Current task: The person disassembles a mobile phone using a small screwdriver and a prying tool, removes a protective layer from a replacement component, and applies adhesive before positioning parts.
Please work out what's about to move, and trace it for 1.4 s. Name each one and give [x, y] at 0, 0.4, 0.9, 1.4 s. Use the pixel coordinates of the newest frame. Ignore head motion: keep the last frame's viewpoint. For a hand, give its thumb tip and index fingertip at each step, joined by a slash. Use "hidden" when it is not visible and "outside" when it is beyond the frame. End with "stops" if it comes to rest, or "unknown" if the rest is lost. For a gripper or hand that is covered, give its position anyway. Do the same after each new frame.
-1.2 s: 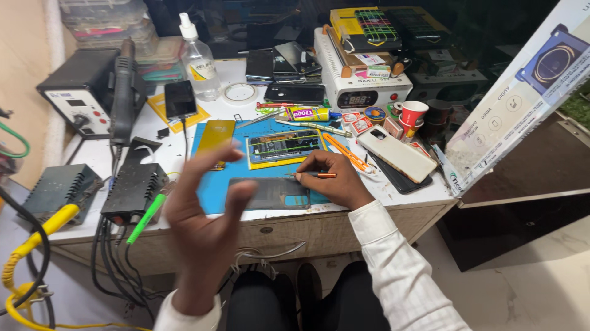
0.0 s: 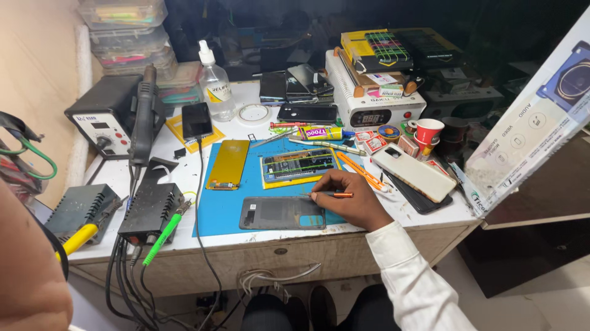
left hand: [125, 193]/[104, 146] [147, 186]/[116, 143] [206, 183]/[173, 141] [260, 164]/[231, 122]
right hand: [314, 198]/[316, 196] [314, 212]/[316, 209] [313, 204]/[313, 201] [312, 204]/[314, 200]

